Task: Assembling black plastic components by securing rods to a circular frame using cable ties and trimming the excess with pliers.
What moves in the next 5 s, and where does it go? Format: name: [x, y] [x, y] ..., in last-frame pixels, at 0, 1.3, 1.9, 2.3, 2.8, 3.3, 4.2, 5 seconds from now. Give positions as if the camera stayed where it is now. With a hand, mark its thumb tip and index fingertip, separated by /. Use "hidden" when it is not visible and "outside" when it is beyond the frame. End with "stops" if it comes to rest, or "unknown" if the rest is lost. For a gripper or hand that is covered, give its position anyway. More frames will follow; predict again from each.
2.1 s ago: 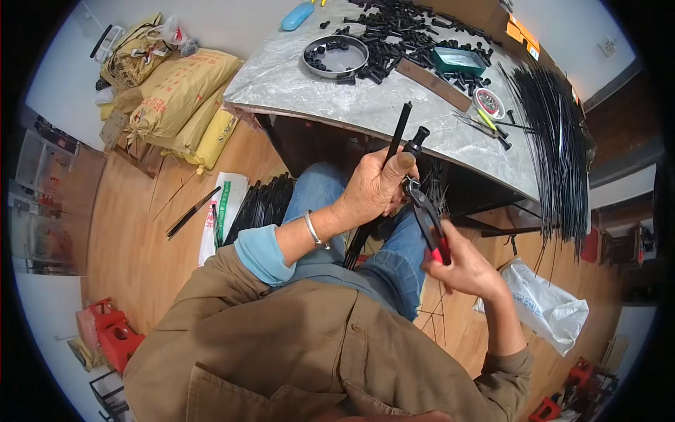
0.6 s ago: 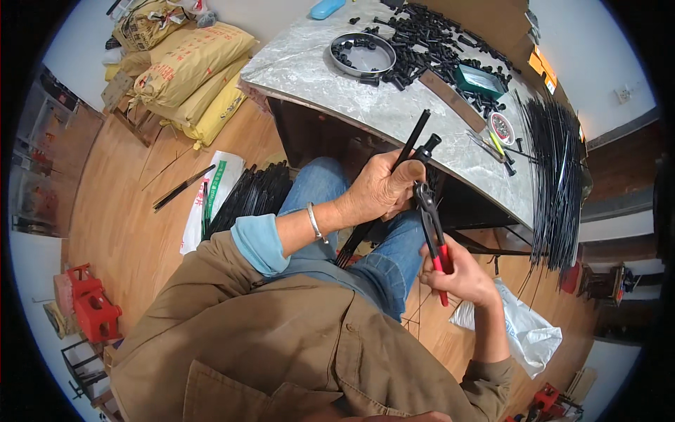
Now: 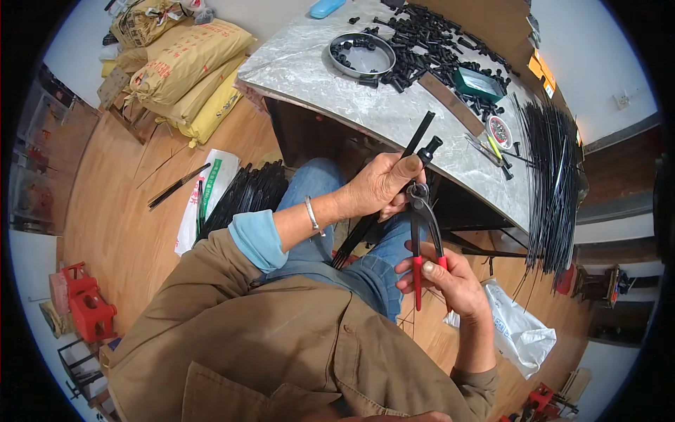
red-handled pincer pliers: [426, 238] [508, 125] [509, 115] [480, 152] [450, 180] [449, 185] [451, 193] [444, 183]
bundle of black rods with plastic hub: [382, 196] [394, 185] [399, 175] [389, 179] [382, 194] [385, 199] [383, 201] [371, 190]
left hand: [416, 160]/[417, 190] [423, 148]/[420, 182] [430, 146]/[424, 175] [419, 144]/[418, 169] [415, 157]/[420, 169] [423, 161]/[424, 171] [424, 166]/[430, 175] [405, 150]/[420, 163]
right hand: [426, 260]/[410, 248] [508, 136]/[513, 139] [508, 127]/[510, 127] [467, 143]/[461, 149] [440, 170]/[424, 182] [429, 172]/[417, 179] [428, 175]/[418, 175] [422, 165]/[412, 174]

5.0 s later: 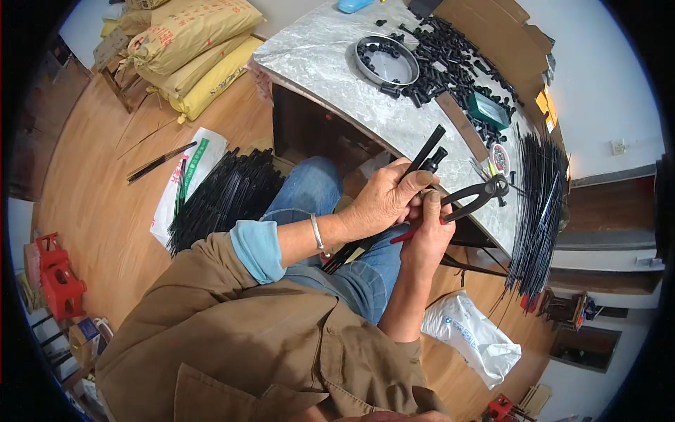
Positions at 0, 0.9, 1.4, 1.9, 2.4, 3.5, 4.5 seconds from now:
red-handled pincer pliers: [454, 208] [451, 209] [450, 205] [433, 266] [433, 277] [440, 272] [464, 179]
bundle of black rods with plastic hub: [384, 206] [386, 207] [381, 208] [395, 214] [396, 217] [394, 217] [363, 182]
left hand: [427, 174]/[433, 185] [433, 177]/[434, 184] [421, 162]/[425, 194] [440, 177]/[432, 217] [441, 183]/[431, 224] [438, 172]/[433, 224] [401, 109]/[386, 130]
right hand: [436, 188]/[424, 194] [436, 189]/[422, 193] [434, 196]/[425, 185] [417, 273]/[410, 265] [432, 276]/[408, 265] [429, 274]/[418, 261] [446, 175]/[462, 172]

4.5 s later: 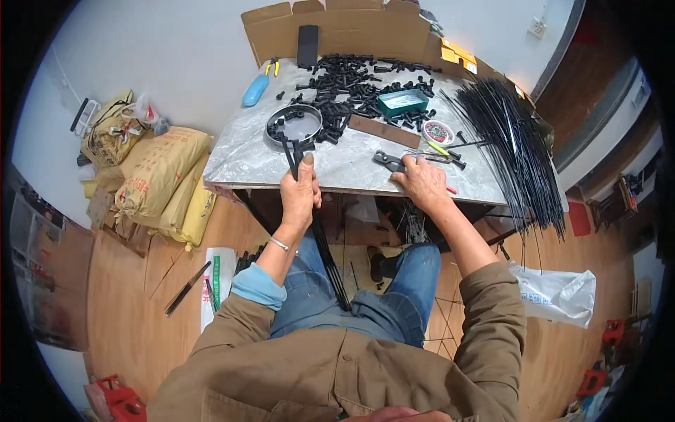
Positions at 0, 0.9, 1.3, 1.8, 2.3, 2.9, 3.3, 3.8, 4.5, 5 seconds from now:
bundle of black rods with plastic hub: [317, 226] [316, 197] [427, 233] [351, 240] [343, 255] [348, 260] [347, 267] [345, 240] [341, 226] [352, 229]
small round black plastic cap: hidden hidden hidden hidden hidden hidden hidden hidden [340, 174] [358, 184]
left hand: [308, 157]/[314, 177] [218, 126]/[254, 137] [389, 238]/[389, 232] [351, 203]/[356, 203] [356, 224]/[353, 224] [370, 230]/[358, 229] [372, 213]/[364, 220] [307, 136]/[316, 131] [337, 165]/[346, 167] [353, 176]/[361, 179]
right hand: [396, 179]/[409, 166] [392, 256]/[373, 225] [424, 221]/[421, 227] [355, 231]/[362, 226] [355, 230]/[359, 234] [361, 239]/[363, 236] [362, 232]/[363, 227] [354, 224]/[352, 219] [346, 207]/[346, 205] [357, 213]/[354, 209]

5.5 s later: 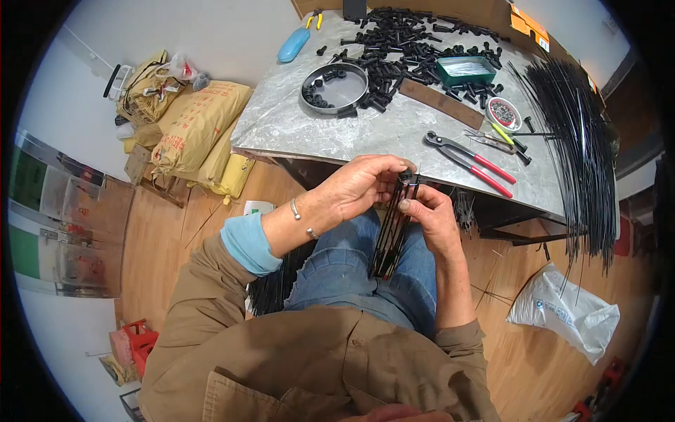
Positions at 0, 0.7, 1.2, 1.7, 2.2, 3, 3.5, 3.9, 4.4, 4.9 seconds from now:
bundle of black rods with plastic hub: [393, 224] [397, 227] [399, 225] [398, 226] [397, 226] [395, 240] [394, 232] [388, 233] [385, 240] [379, 248]
small round black plastic cap: [407, 174] [408, 178] [408, 176] [410, 172] [409, 173] [410, 196] [411, 171] [391, 177] [391, 185] [389, 198]
left hand: [400, 165]/[410, 169] [401, 170]/[410, 174] [402, 165]/[408, 169] [404, 174]/[410, 166] [409, 180]/[413, 165] [407, 194]/[425, 195] [417, 182]/[411, 165] [401, 185]/[397, 176] [400, 193]/[402, 191] [393, 211]/[400, 217]
right hand: [402, 203]/[401, 198] [399, 204]/[399, 202] [400, 200]/[401, 199] [400, 196]/[401, 197] [409, 193]/[404, 200] [399, 213]/[405, 221] [403, 189]/[405, 205] [402, 197]/[404, 207] [396, 205]/[395, 217] [391, 217]/[394, 229]

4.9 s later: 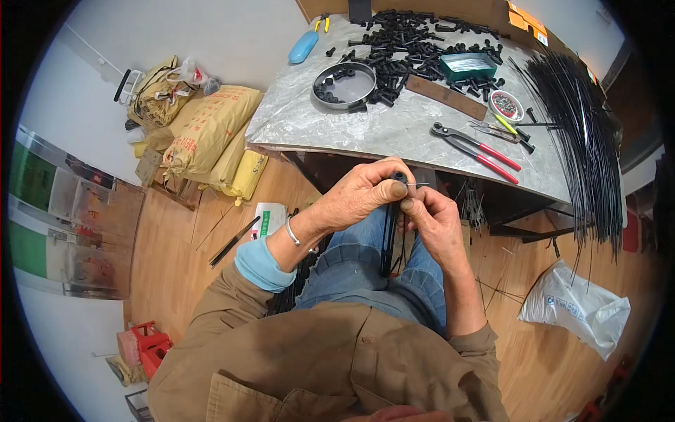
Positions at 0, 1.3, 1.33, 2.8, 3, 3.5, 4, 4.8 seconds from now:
red-handled pincer pliers: [478, 150] [478, 150] [478, 150] [481, 137] [453, 175] [428, 189] [428, 201] [421, 232]
bundle of black rods with plastic hub: [391, 229] [392, 233] [391, 232] [354, 236] [355, 238] [356, 236] [357, 233] [356, 239]
left hand: [404, 187]/[410, 199] [398, 181]/[413, 202] [398, 178]/[412, 201] [343, 156]/[380, 186] [345, 157]/[381, 185] [350, 159]/[380, 184] [351, 161]/[385, 188] [357, 163]/[384, 197]
right hand: [402, 201]/[405, 213] [397, 201]/[398, 204] [397, 200]/[399, 202] [484, 149]/[483, 156] [452, 202]/[458, 192] [455, 205]/[451, 188] [437, 223]/[432, 202] [424, 263]/[426, 249]

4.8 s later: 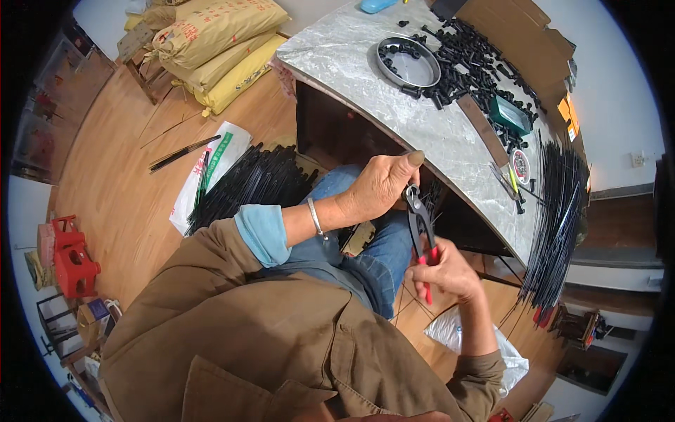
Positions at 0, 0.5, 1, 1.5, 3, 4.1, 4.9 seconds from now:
red-handled pincer pliers: [423, 238] [422, 233] [424, 238] [417, 237] [533, 162] [430, 161] [434, 172]
bundle of black rods with plastic hub: [369, 222] [364, 222] [364, 220] [366, 219] [403, 193] [364, 211] [364, 215]
left hand: [418, 155]/[407, 192] [413, 154]/[408, 195] [417, 154]/[409, 199] [419, 152]/[408, 201] [432, 151]/[441, 164] [394, 147]/[415, 149] [401, 153]/[419, 153]
right hand: [414, 267]/[420, 254] [414, 243]/[413, 247] [420, 245]/[407, 255] [411, 238]/[404, 265] [524, 158]/[523, 170] [410, 153]/[404, 167] [416, 157]/[407, 165]

